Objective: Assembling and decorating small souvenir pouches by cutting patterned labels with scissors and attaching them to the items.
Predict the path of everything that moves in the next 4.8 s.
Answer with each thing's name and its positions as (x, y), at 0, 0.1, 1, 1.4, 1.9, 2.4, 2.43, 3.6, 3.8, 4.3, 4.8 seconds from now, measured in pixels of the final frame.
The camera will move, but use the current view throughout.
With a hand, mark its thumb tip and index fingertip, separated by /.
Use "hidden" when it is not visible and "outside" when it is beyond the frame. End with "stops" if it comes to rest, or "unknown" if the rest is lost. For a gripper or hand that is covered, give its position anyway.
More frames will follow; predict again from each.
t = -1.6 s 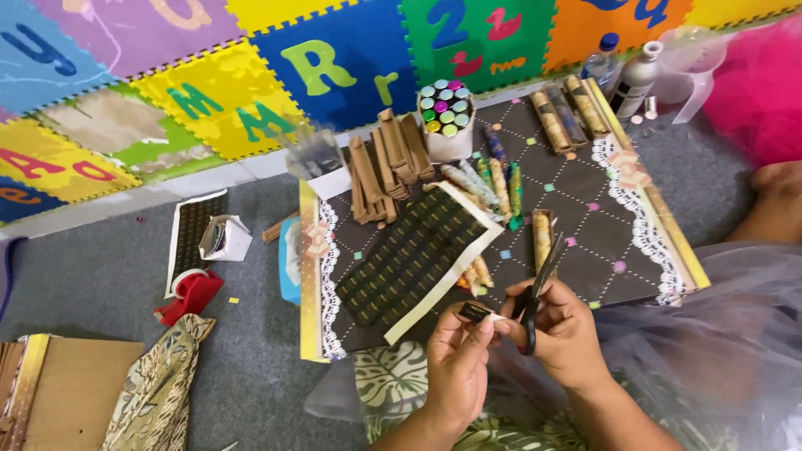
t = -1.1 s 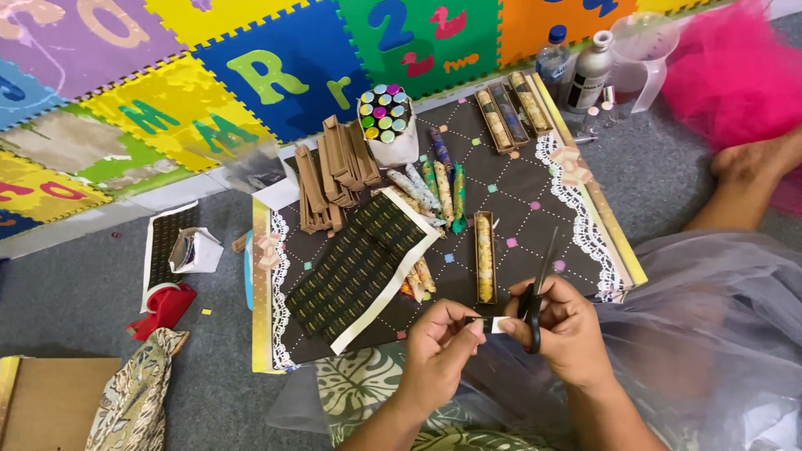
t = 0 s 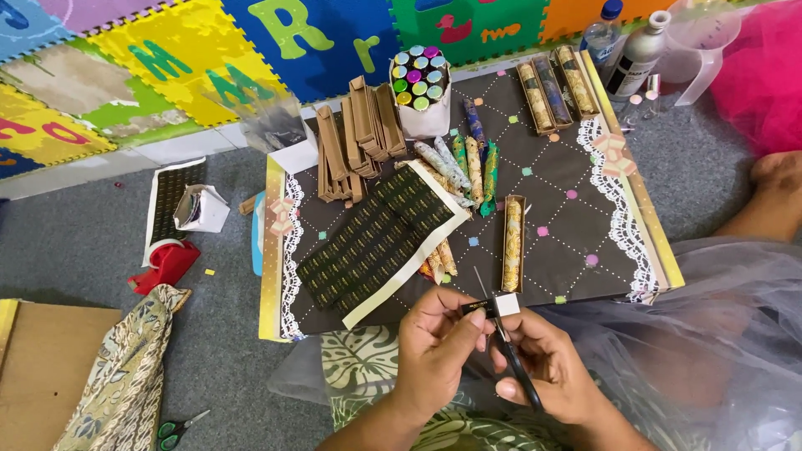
black scissors with pink-lined handles: (505, 338) (507, 339) (506, 337) (504, 334) (494, 330) (491, 321) (491, 321) (516, 289) (515, 293) (545, 291) (500, 308)
small black and gold label: (476, 308) (478, 309) (478, 307) (476, 306) (469, 303) (464, 294) (464, 294) (455, 271) (460, 277) (491, 314) (468, 281)
small white paper offcut: (506, 304) (508, 304) (509, 304) (506, 302) (498, 299) (494, 290) (494, 290) (464, 250) stops
left hand: (483, 319)/(480, 314) (485, 318)/(482, 313) (485, 317)/(482, 312) (481, 316)/(479, 311) (473, 311)/(471, 305) (470, 301)/(468, 296) (470, 300)/(468, 295) (469, 278)/(467, 270) (474, 285)/(478, 277) (496, 325)/(484, 328) (472, 285)/(472, 288)
right hand: (498, 383)/(486, 338) (499, 386)/(489, 338) (499, 384)/(490, 340) (498, 382)/(491, 343) (487, 375)/(488, 343) (482, 363)/(483, 336) (482, 362)/(483, 335) (498, 324)/(501, 300) (496, 326)/(496, 300) (503, 320)/(516, 288) (492, 351)/(483, 319)

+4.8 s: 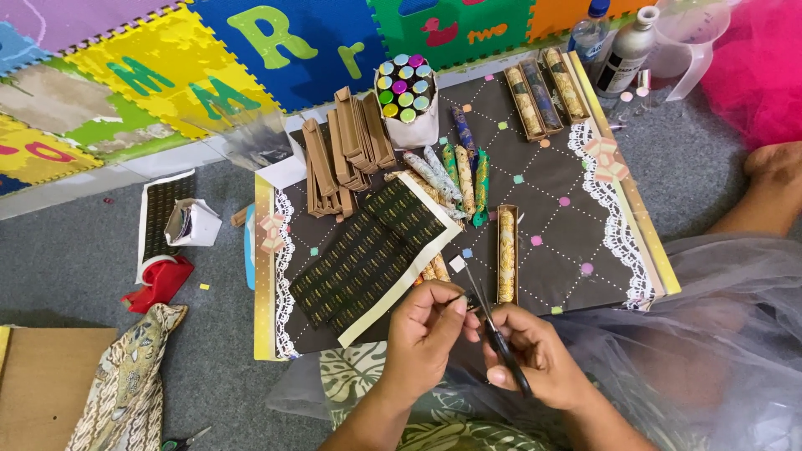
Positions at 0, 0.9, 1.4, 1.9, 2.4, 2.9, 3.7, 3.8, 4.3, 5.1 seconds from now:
black scissors with pink-lined handles: (494, 331) (483, 329) (525, 314) (575, 235) (565, 232) stops
small black and gold label: (461, 301) (452, 299) (458, 295) (458, 279) (488, 270) (494, 279) (508, 295) (508, 295) (510, 298) (542, 269)
left hand: (465, 305)/(465, 308) (458, 304)/(459, 312) (452, 303)/(445, 303) (456, 284)/(461, 269) (487, 269)/(487, 259) (482, 279)/(484, 262) (502, 303)/(509, 285) (500, 300)/(508, 287) (504, 303)/(509, 292) (527, 313)/(496, 273)
right hand: (488, 372)/(478, 337) (480, 369)/(484, 346) (508, 341)/(516, 306) (567, 265)/(589, 249) (569, 270)/(588, 249) (510, 291)/(506, 267) (515, 310)/(512, 288) (516, 310)/(513, 290) (516, 313)/(515, 294) (541, 280)/(546, 267)

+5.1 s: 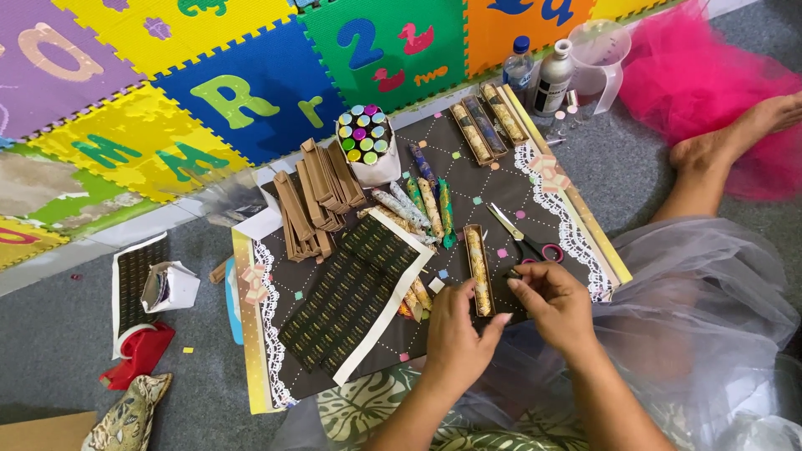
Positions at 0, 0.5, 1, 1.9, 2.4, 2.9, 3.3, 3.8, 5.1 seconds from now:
small black and gold label: (514, 273) (515, 268) (513, 269) (506, 282) (489, 272) (452, 268) (460, 267) (454, 264) (446, 262)
narrow cardboard box with a yellow patterned tube: (479, 271) (476, 269) (479, 275) (487, 290) (475, 291) stops
left hand: (507, 316)/(473, 283) (485, 303)/(462, 274) (486, 314)/(466, 281) (463, 275)/(473, 269) (457, 278)/(464, 263) (445, 272)/(447, 270) (451, 275)/(454, 270) (448, 272)/(450, 265) (438, 270)/(441, 262)
right hand: (515, 283)/(517, 272) (516, 277)/(520, 265) (513, 279)/(517, 266) (504, 292)/(512, 278) (489, 282)/(497, 266) (467, 294)/(474, 271) (468, 303)/(475, 270) (471, 303)/(473, 270) (482, 302)/(476, 278)

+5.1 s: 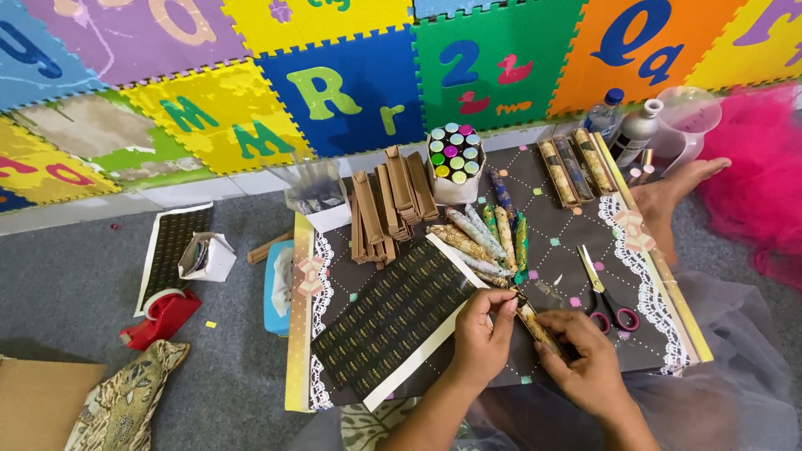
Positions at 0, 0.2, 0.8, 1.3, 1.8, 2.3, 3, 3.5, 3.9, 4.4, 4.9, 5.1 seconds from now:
small black and gold label: (520, 298) (519, 297) (521, 306) (523, 308) (533, 312) (524, 314) (521, 312) (521, 314) stops
narrow cardboard box with a yellow patterned tube: (536, 328) (536, 325) (539, 331) (541, 333) (542, 343) stops
left hand: (511, 304)/(513, 297) (512, 305)/(512, 295) (513, 305)/(523, 294) (512, 307)/(524, 297) (520, 312)/(529, 306) (513, 311)/(524, 299) (504, 321)/(520, 292) (503, 321)/(520, 292) (503, 322)/(519, 292) (504, 323)/(518, 293) (509, 322)/(525, 298) (511, 323)/(529, 301)
right hand: (540, 345)/(537, 320) (542, 343)/(540, 320) (543, 347)/(542, 326) (543, 346)/(544, 324) (541, 321)/(539, 304) (531, 327)/(530, 311) (532, 315)/(526, 304) (530, 319)/(524, 307) (531, 320)/(528, 310) stops

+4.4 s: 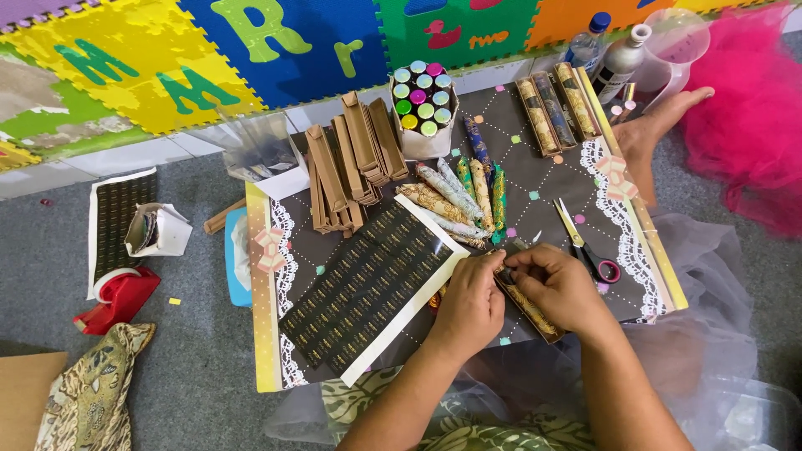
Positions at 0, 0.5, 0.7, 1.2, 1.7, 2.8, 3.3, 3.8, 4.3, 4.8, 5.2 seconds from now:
small black and gold label: (505, 276) (506, 277) (508, 278) (516, 281) hidden hidden hidden hidden hidden hidden (523, 285)
left hand: (487, 284)/(502, 253) (493, 283)/(509, 258) (495, 284)/(514, 260) (495, 288)/(517, 265) (508, 301)/(522, 283) (512, 298)/(519, 287) (511, 299)/(518, 287) (515, 301)/(514, 291) (516, 297)/(518, 286) (516, 297)/(520, 279) (519, 295)/(521, 281)
right hand: (515, 280)/(510, 266) (517, 282)/(512, 268) (517, 282)/(514, 266) (528, 311)/(529, 277) (530, 307)/(525, 288) (540, 298)/(528, 290) stops

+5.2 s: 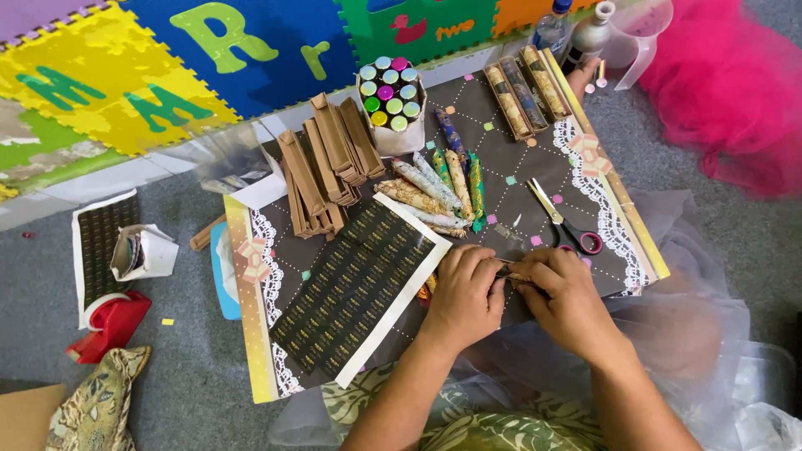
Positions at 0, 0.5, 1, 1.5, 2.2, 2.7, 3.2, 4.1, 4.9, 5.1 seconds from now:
left hand: (500, 279)/(501, 265) (501, 273)/(504, 267) (492, 278)/(504, 275) (493, 277)/(506, 275) (494, 274)/(505, 264) (499, 275)/(509, 256) (512, 278)/(511, 256) (520, 303)/(520, 293) (393, 315)/(383, 287) (381, 322)/(369, 296)
right hand: (517, 284)/(513, 273) (524, 273)/(518, 278) (521, 273)/(517, 271) (535, 271)/(519, 273) (520, 274)/(518, 258) (521, 281)/(523, 255) (533, 288)/(547, 255) (570, 258)/(562, 240) (560, 255)/(560, 240) (559, 256)/(559, 242)

